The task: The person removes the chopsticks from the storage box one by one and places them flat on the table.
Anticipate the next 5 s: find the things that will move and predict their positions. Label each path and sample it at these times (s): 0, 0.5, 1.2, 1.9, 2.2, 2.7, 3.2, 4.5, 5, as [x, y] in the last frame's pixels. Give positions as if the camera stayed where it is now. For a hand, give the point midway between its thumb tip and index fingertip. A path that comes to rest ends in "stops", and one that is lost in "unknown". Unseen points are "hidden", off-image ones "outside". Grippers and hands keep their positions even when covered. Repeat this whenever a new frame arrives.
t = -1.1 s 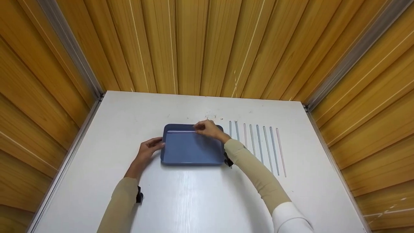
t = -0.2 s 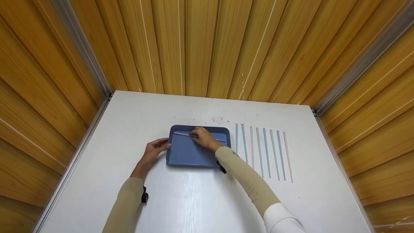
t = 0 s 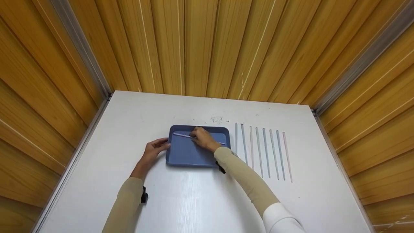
purple chopstick: [199, 139] [200, 142] [200, 140] [205, 141] [210, 141] [224, 138] [238, 138] [277, 147] [290, 154]
right hand: [194, 139] [195, 141] [196, 139] [201, 137] [206, 135] [221, 132] [235, 132] [277, 139] [292, 146]

